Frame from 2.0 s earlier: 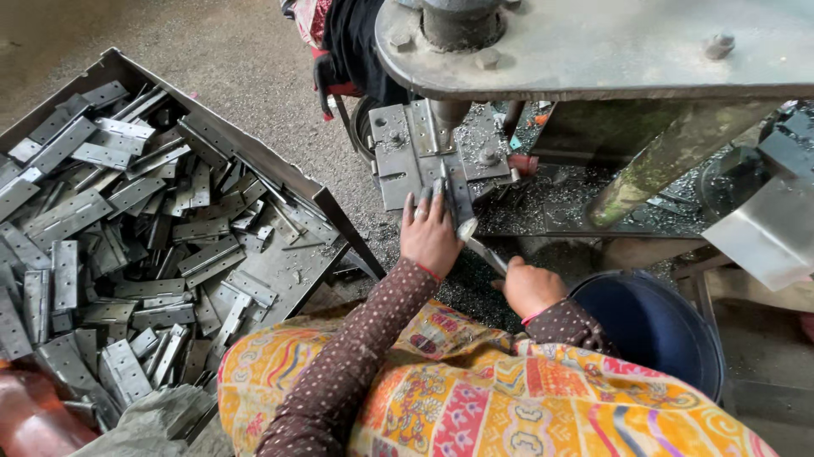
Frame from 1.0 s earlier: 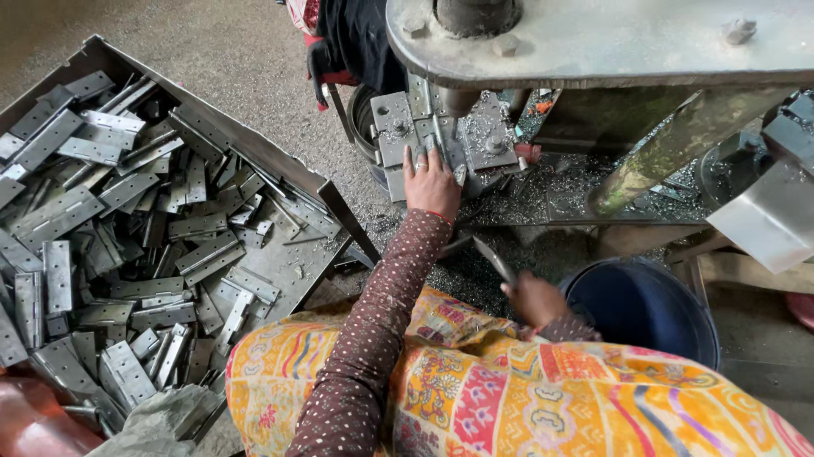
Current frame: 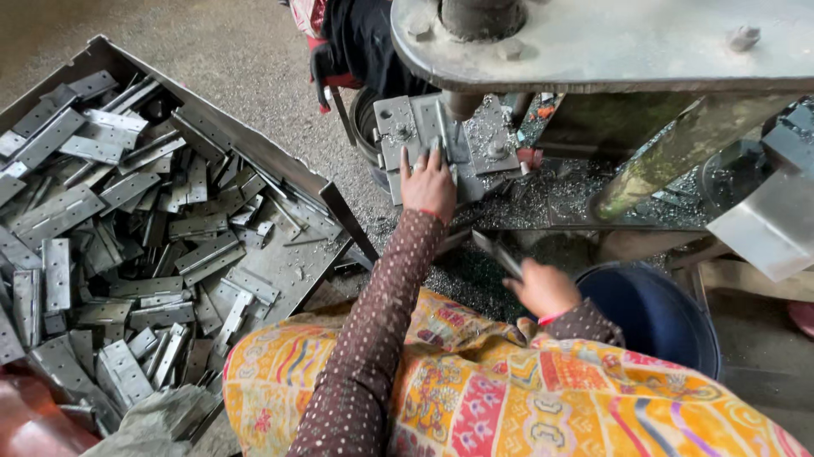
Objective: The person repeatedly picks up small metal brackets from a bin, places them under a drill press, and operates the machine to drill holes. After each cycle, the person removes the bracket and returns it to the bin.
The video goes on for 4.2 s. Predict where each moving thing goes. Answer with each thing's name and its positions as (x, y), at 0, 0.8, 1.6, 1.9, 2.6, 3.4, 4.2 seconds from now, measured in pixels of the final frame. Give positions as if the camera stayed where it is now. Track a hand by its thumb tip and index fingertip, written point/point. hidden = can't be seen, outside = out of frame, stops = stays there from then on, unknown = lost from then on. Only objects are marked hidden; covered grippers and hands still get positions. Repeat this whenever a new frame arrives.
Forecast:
steel hinge: (440, 129) (440, 143) (428, 158) (428, 167) (444, 161) (436, 122) (439, 114)
left hand: (446, 173)/(444, 165) (453, 193)/(452, 185) (422, 172)/(415, 148) (436, 197)/(412, 170) (451, 194)/(446, 173) (444, 160)/(442, 145) (448, 157)/(441, 145)
right hand: (507, 281)/(529, 275) (498, 252)/(517, 244) (497, 255)/(513, 247) (498, 272)/(518, 264) (501, 283)/(519, 280) (503, 272)/(525, 269) (503, 287)/(521, 282)

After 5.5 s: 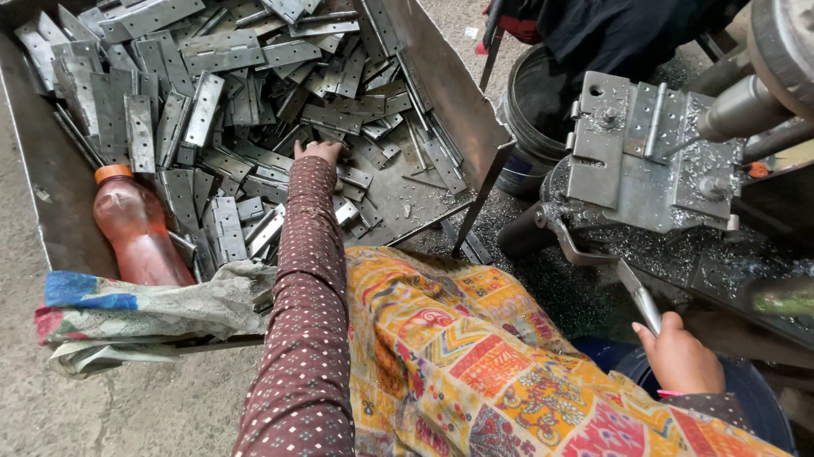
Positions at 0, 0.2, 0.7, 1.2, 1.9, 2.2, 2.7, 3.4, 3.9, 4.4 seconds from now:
drill press lever handle: (640, 294) (641, 292) (639, 293) (617, 289) (615, 279) (611, 280) (611, 283) (606, 291) (603, 283) (609, 283)
steel hinge: (350, 178) (350, 173) (342, 183) (401, 165) (628, 195) (636, 176) (631, 169) (625, 161) (621, 156) (628, 157)
left hand: (335, 184)/(341, 146) (333, 189)/(347, 147) (318, 183)/(336, 157) (381, 183)/(386, 150) (610, 238)/(621, 195) (624, 225)/(627, 187) (620, 213)/(620, 183) (614, 195)/(615, 173) (612, 191)/(611, 170) (619, 192)/(613, 178)
right hand: (637, 325)/(669, 332) (637, 321)/(669, 328) (635, 324)/(668, 331) (613, 318)/(640, 322) (612, 314)/(638, 316) (609, 316)/(632, 318) (609, 316)/(631, 323) (604, 321)/(624, 321) (600, 317)/(618, 320) (606, 317)/(627, 323)

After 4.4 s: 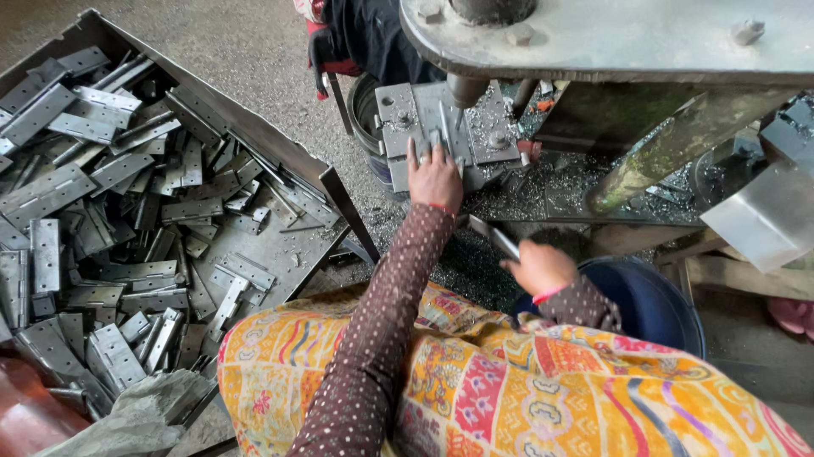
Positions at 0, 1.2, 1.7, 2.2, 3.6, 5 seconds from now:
steel hinge: (444, 132) (444, 110) (454, 180) (424, 156) (433, 146) (444, 132)
left hand: (449, 163)/(444, 153) (442, 149)/(443, 136) (450, 178)/(444, 177) (417, 165)/(395, 141) (431, 163)/(409, 146) (444, 175)/(439, 165)
right hand: (504, 266)/(526, 262) (508, 264)/(531, 266) (508, 231)/(522, 226) (496, 244)/(511, 236) (500, 273)/(521, 265) (496, 282)/(512, 279)

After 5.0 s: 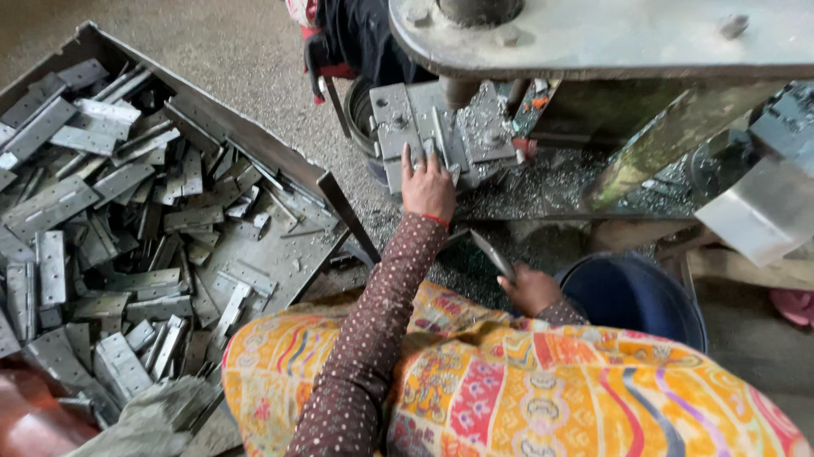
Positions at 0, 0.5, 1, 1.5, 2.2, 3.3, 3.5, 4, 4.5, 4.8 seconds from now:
drill press lever handle: (493, 255) (491, 263) (492, 246) (511, 254) (504, 237) (490, 246) (488, 247) (486, 241) (488, 257) (489, 238)
steel hinge: (440, 137) (435, 130) (433, 114) (423, 105) stops
steel hinge: (247, 279) (247, 279) (247, 279) (247, 279) (221, 287) (271, 246) (348, 174) (439, 171) (437, 151) (433, 136)
left hand: (442, 179)/(437, 170) (442, 163)/(438, 152) (432, 154)/(434, 147) (404, 188)/(397, 174) (232, 263)/(220, 258) (235, 236)/(216, 236) (314, 174)/(300, 156) (445, 210)/(437, 182) (442, 190)/(434, 161) (439, 169)/(436, 154)
right hand: (498, 284)/(513, 280) (498, 283)/(517, 283) (499, 276)/(521, 270) (511, 272)/(535, 267) (514, 263)/(543, 257) (502, 272)/(524, 267) (499, 275)/(521, 269) (498, 273)/(520, 262) (494, 283)/(511, 277) (501, 271)/(520, 264)

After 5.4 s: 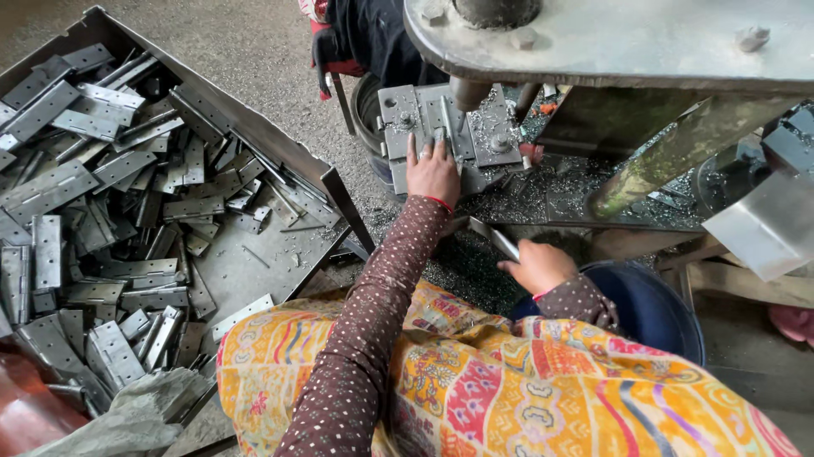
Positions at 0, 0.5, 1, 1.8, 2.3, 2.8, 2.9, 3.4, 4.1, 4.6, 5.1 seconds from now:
drill press lever handle: (495, 239) (498, 250) (495, 264) (494, 238) (492, 237) (494, 261) (494, 253) (492, 263) (492, 262) (494, 251) (520, 246)
steel hinge: (445, 124) (447, 125) (446, 112) (455, 155) (432, 157) (451, 154) (452, 145) (444, 139) (444, 125) (440, 108) (434, 99)
left hand: (451, 165)/(448, 154) (448, 164)/(447, 160) (439, 151)/(439, 158) (451, 146)/(445, 146) (418, 183)/(404, 156) (461, 187)/(448, 161) (462, 192)/(447, 167) (446, 168)/(442, 157) (447, 160)/(443, 148) (438, 151)/(437, 139) (389, 181)/(386, 163)
right hand: (503, 269)/(525, 264) (503, 276)/(524, 271) (496, 282)/(514, 280) (507, 241)/(527, 227) (497, 266)/(521, 253) (501, 281)/(515, 271) (499, 285)/(512, 275) (497, 284)/(513, 276) (497, 278)/(515, 277) (498, 276)/(519, 271) (520, 266)/(545, 261)

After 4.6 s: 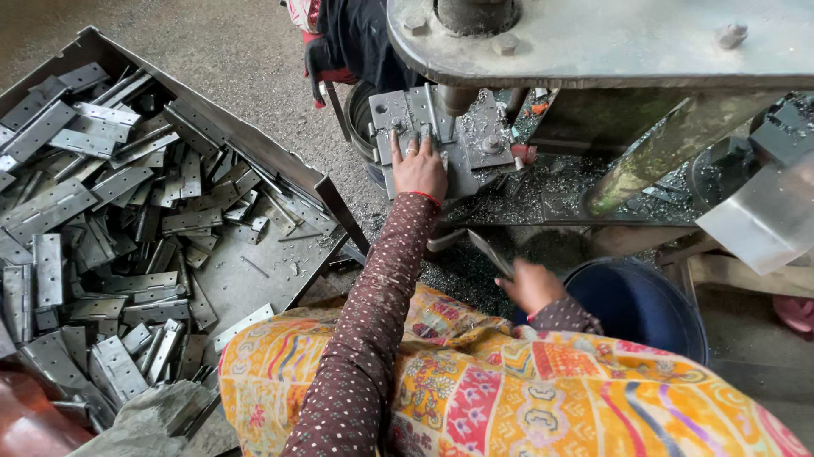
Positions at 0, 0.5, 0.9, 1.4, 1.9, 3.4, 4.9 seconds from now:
drill press lever handle: (491, 254) (516, 248) (506, 236) (521, 246) (511, 234) (484, 245) (486, 261)
steel hinge: hidden hidden hidden (209, 227) (250, 252) (412, 166) (428, 147)
left hand: (430, 156)/(429, 145) (382, 188)/(378, 170) (238, 223)/(225, 208) (214, 224)/(218, 218) (262, 267)/(242, 249) (396, 199)/(402, 163) (429, 193)/(427, 173)
right hand: (496, 278)/(517, 273) (517, 268)/(542, 262) (518, 265)/(544, 257) (534, 274)/(561, 267) (526, 262)/(550, 253) (498, 274)/(515, 266) (493, 296)/(509, 290)

